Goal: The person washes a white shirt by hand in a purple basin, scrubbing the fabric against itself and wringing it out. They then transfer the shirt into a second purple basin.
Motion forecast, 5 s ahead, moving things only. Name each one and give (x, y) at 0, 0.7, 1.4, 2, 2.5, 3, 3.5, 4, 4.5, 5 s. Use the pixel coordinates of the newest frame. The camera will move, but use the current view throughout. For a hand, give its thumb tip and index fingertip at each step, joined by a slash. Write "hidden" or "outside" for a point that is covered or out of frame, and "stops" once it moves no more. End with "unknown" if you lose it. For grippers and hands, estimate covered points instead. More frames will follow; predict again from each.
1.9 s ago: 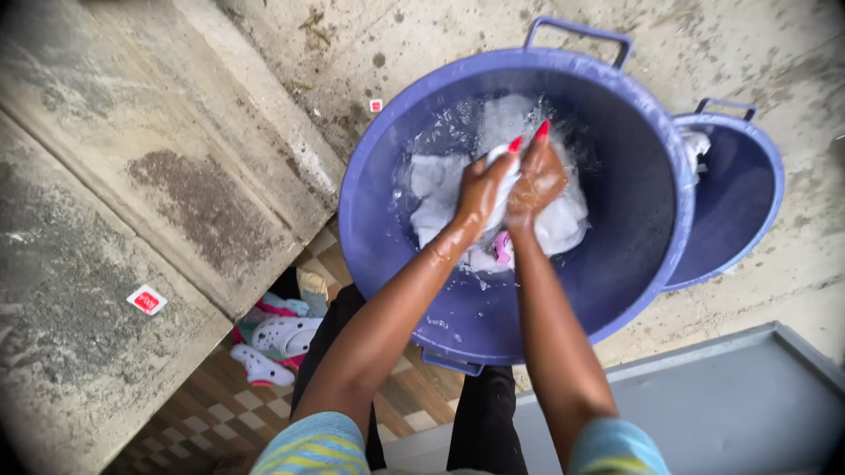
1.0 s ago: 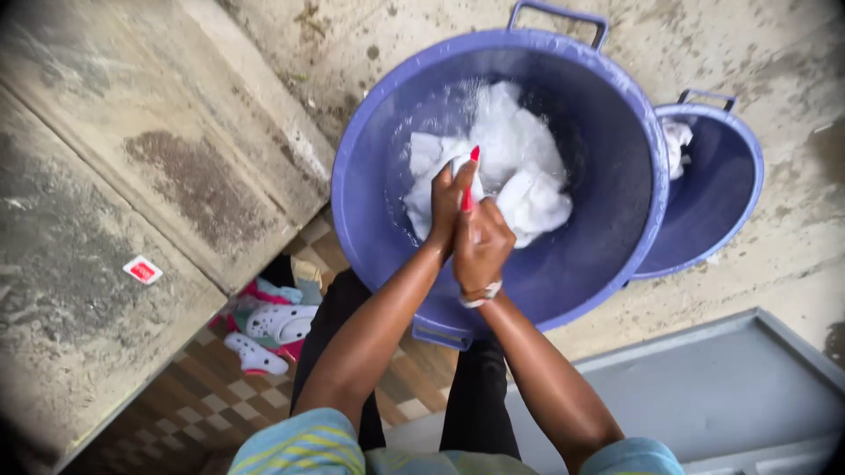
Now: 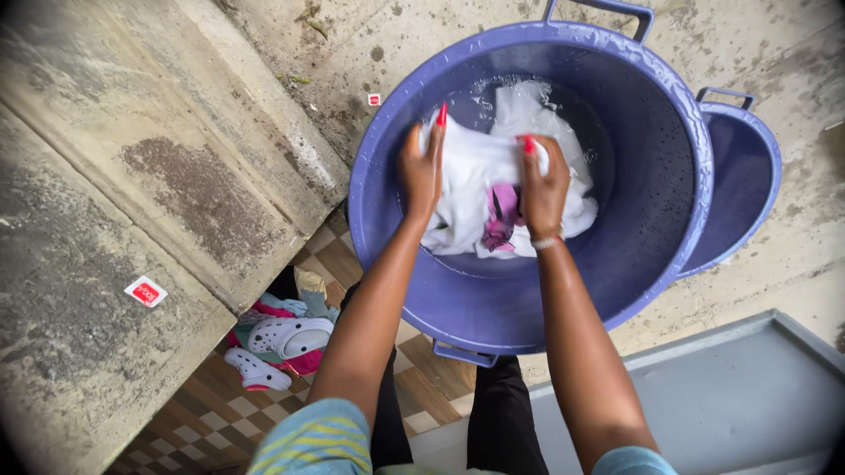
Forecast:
white shirt with pink cartoon print: (499, 178) (498, 191) (508, 174) (506, 171) (514, 165) (501, 192) (520, 186) (522, 175) (516, 176) (512, 185)
left hand: (437, 127)/(426, 125) (436, 127)/(434, 120) (478, 144)/(487, 139) (474, 155)/(485, 158) (442, 151)/(457, 142) (445, 147)/(433, 138) (462, 124)/(472, 126) (491, 156)/(500, 157) (463, 182)/(473, 182) (450, 162)/(454, 179)
right hand: (526, 150)/(525, 142) (506, 127)/(504, 114) (491, 154)/(494, 150) (467, 170)/(462, 176) (464, 134)/(463, 147) (512, 137)/(527, 135) (496, 129)/(495, 126) (499, 162)/(494, 179) (547, 144)/(536, 169) (584, 162)/(576, 158)

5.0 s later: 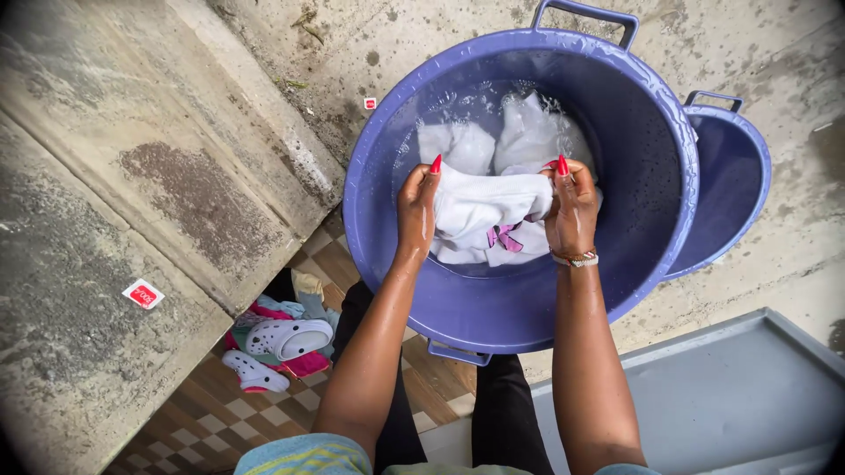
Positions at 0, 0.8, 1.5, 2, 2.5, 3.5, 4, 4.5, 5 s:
white shirt with pink cartoon print: (495, 191) (505, 186) (509, 183) (493, 186) (510, 192) (514, 172) (501, 180) (534, 205) (498, 202)
left hand: (435, 169)/(440, 186) (433, 166)/(451, 165) (453, 191)/(467, 175) (414, 172)/(423, 166) (426, 172)/(443, 170) (504, 180)/(508, 163) (511, 223)/(528, 197) (490, 187)/(483, 163) (450, 149)/(431, 144)
right hand: (563, 169)/(556, 165) (555, 200)/(565, 179) (478, 257)/(471, 238) (538, 203)/(548, 194) (601, 167)/(583, 154) (568, 128)/(584, 120) (571, 190)/(564, 177) (578, 139)/(569, 147) (485, 134)/(500, 110)

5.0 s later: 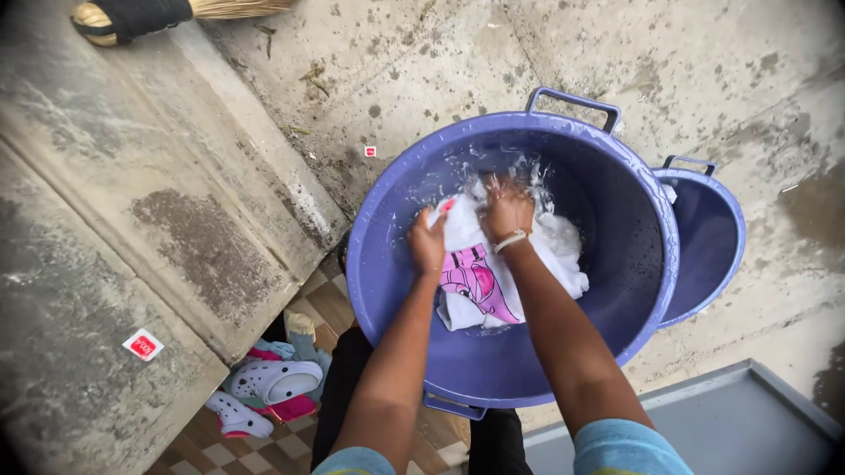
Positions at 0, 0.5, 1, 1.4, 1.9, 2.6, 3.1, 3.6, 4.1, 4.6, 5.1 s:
white shirt with pink cartoon print: (495, 261) (479, 254) (494, 246) (498, 252) (497, 250) (479, 249) (504, 247) (494, 249) (492, 249) (497, 246) (472, 249)
left hand: (448, 210)/(430, 203) (422, 202)/(417, 191) (447, 211)/(459, 205) (445, 209)/(454, 204) (438, 220)/(456, 224) (404, 198)/(426, 192) (433, 188)/(445, 198) (453, 204)/(466, 202) (460, 223)/(470, 221) (451, 222)/(459, 236) (400, 198)/(406, 193)
right hand: (482, 196)/(497, 175) (493, 192)/(491, 175) (457, 215)/(475, 195) (452, 223)/(470, 202) (452, 224)/(469, 200) (504, 164)/(502, 174) (439, 234)/(457, 208) (484, 191)/(477, 175) (481, 190)/(474, 179) (480, 190)/(470, 176) (499, 182)/(492, 176)

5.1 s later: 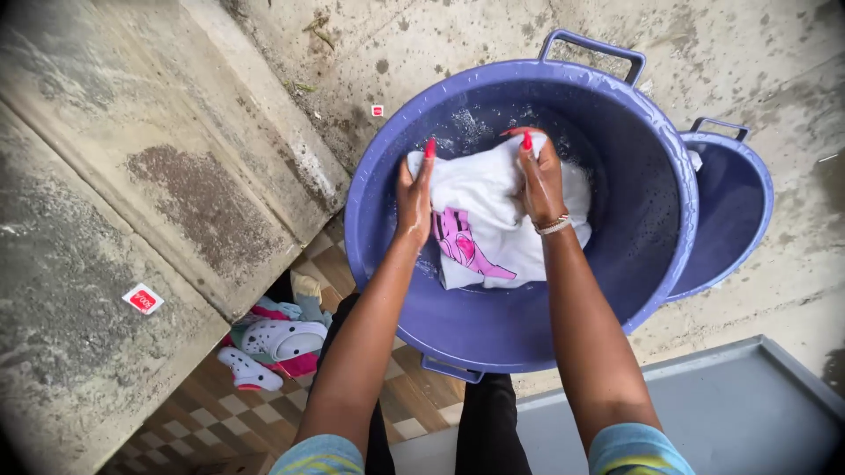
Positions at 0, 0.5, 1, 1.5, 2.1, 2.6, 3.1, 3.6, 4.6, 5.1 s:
white shirt with pink cartoon print: (491, 214) (511, 220) (505, 216) (518, 210) (512, 227) (500, 236) (521, 229) (528, 221) (546, 222) (542, 230)
left hand: (418, 155)/(423, 151) (451, 162)/(426, 153) (441, 158)/(443, 149) (481, 189)/(496, 186) (426, 218)/(448, 208) (423, 198)/(457, 188) (453, 185)/(498, 189) (488, 211)/(492, 204) (469, 192)/(485, 197) (470, 221)/(478, 227)
right hand: (526, 142)/(518, 135) (488, 146)/(512, 121) (494, 170)/(496, 152) (506, 164)/(518, 148) (473, 171)/(478, 154) (568, 149)/(556, 147) (535, 174)/(525, 164) (564, 177)/(561, 174) (459, 238)/(477, 219) (489, 228)/(502, 204)

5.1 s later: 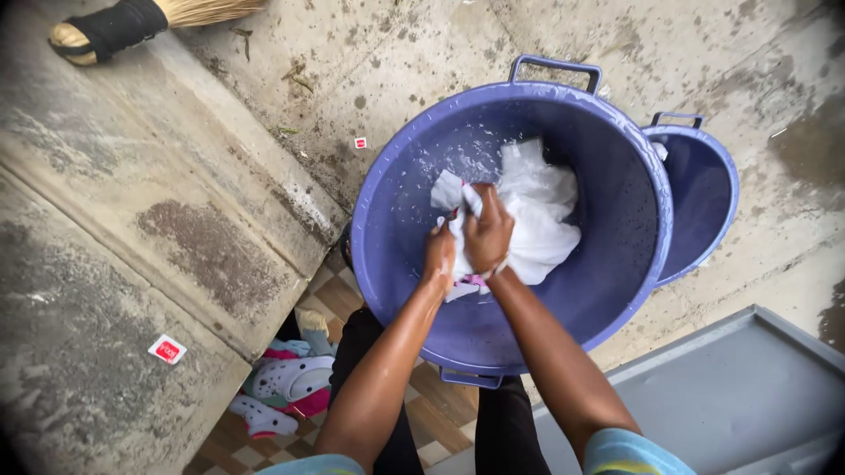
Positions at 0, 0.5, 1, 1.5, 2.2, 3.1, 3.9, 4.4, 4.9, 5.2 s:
white shirt with pink cartoon print: (512, 222) (514, 224) (477, 203) (483, 207) (507, 193) (504, 175) (510, 178) (504, 212) (494, 202) (509, 230)
left hand: (446, 227)/(454, 232) (459, 215)/(469, 208) (405, 189)/(407, 186) (404, 193)/(406, 182) (414, 198)/(417, 192) (396, 196)/(417, 186) (439, 180)/(420, 168) (504, 160)/(495, 156) (427, 182)/(423, 156) (432, 174)/(426, 157)
right hand: (459, 226)/(467, 201) (485, 183)/(489, 171) (543, 203)/(544, 202) (496, 229)/(497, 238) (600, 192)/(589, 204) (583, 186)/(574, 179) (507, 259)/(503, 249) (499, 381)/(516, 375) (554, 371)/(566, 374) (677, 367)/(657, 380)

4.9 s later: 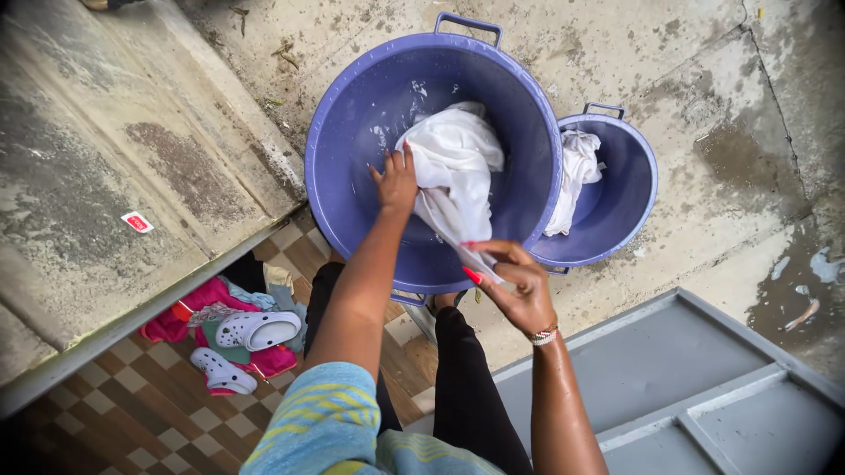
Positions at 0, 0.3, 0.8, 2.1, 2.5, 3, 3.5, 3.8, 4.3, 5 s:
white shirt with pink cartoon print: (452, 169) (459, 185) (442, 183) (448, 174) (444, 174) (434, 177) (431, 172) (423, 179) (430, 169) (452, 192)
left hand: (406, 167)/(404, 144) (408, 156)/(405, 141) (356, 135)/(359, 147) (413, 135)/(410, 138) (419, 144)/(411, 140) (435, 151)/(427, 139) (426, 155)/(428, 154) (428, 193)/(441, 194) (419, 142)/(437, 155) (413, 213)/(407, 203)
right hand: (475, 277)/(487, 286) (561, 261)/(550, 278) (534, 173)/(566, 180) (502, 136)/(503, 119) (467, 142)/(482, 125) (454, 151)/(480, 129) (435, 152)/(442, 152) (430, 151)/(434, 159) (463, 92)/(472, 88) (488, 145)/(493, 142)

